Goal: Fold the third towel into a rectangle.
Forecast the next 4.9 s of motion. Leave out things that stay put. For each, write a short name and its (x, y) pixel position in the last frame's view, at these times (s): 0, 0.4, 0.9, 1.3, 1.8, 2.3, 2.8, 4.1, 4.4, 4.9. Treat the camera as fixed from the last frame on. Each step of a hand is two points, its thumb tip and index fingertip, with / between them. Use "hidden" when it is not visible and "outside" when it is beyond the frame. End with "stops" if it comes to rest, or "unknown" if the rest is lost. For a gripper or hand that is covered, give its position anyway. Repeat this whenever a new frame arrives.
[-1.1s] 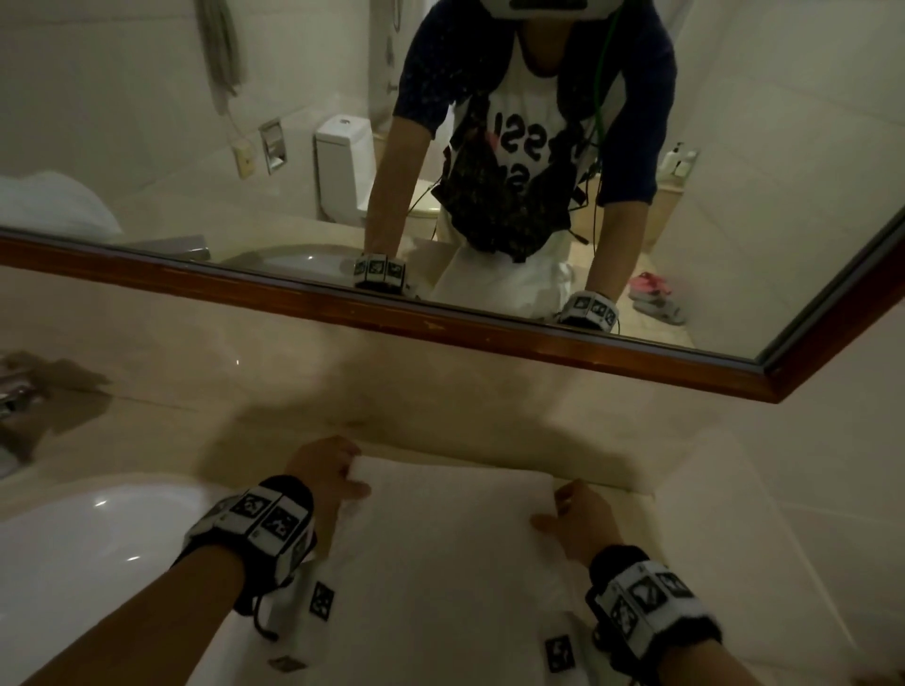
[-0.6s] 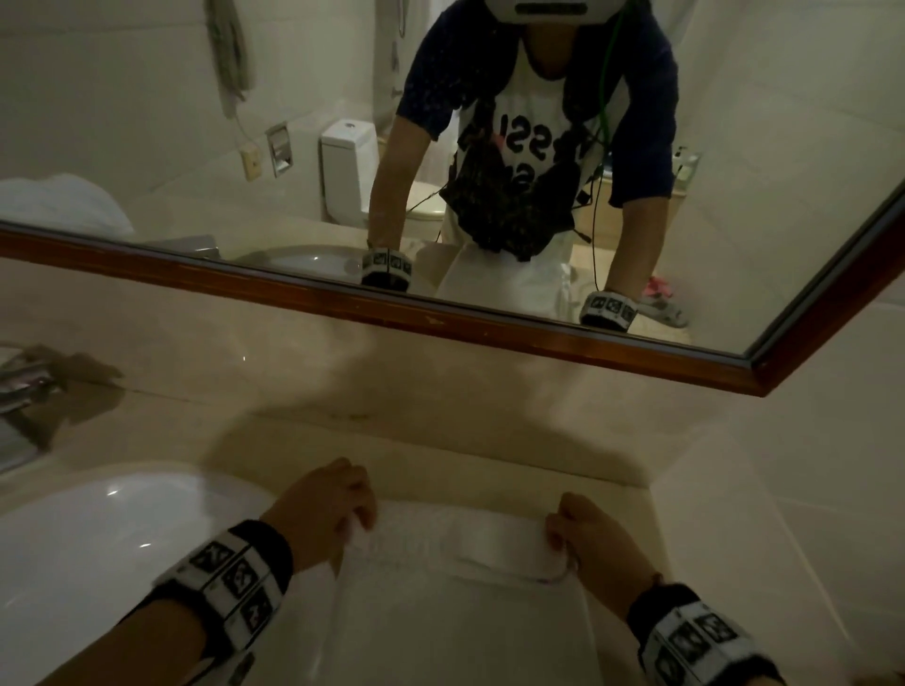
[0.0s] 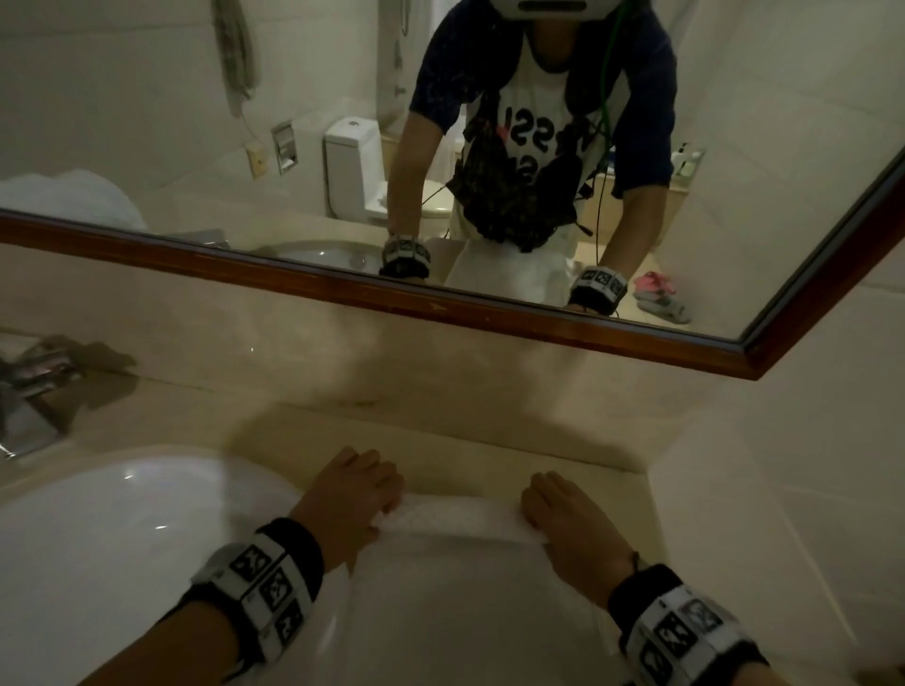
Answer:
white towel: (460, 566) (464, 587) (500, 632) (519, 662) (530, 630) (544, 621) (542, 597) (551, 633) (531, 632) (541, 685)
left hand: (353, 580)/(375, 532) (436, 582)/(434, 498) (422, 674)/(430, 613) (466, 670)/(477, 617) (479, 637)/(488, 569) (492, 609)/(505, 561) (505, 597)/(517, 538) (535, 666)/(520, 568) (511, 670)/(527, 538) outside/(532, 584)
right hand: (550, 587)/(533, 542) (527, 555)/(519, 513) (539, 612)/(540, 531) (540, 682)/(528, 560) (548, 661)/(535, 543) (566, 637)/(548, 529) (570, 605)/(559, 522) (567, 682)/(545, 541) outside/(562, 588) outside/(561, 626)

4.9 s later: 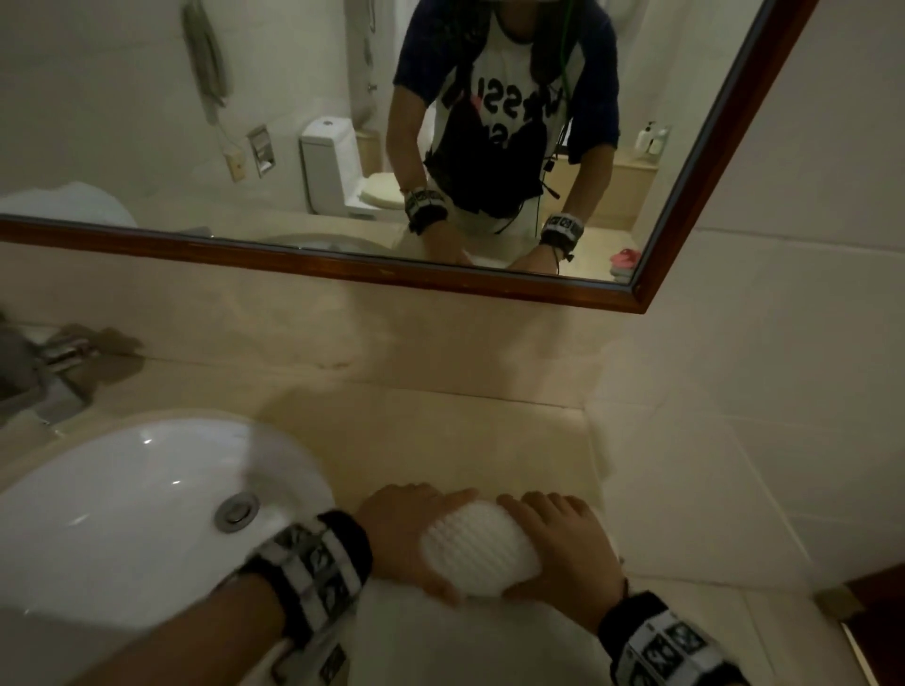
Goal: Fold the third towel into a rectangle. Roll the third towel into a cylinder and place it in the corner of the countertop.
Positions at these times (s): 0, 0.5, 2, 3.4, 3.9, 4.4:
white towel: (478, 552) (484, 610) outside outside outside outside
left hand: (459, 595)/(474, 485) outside/(460, 568) outside outside outside outside
right hand: (494, 611)/(497, 515) (520, 659)/(493, 543) outside outside unknown

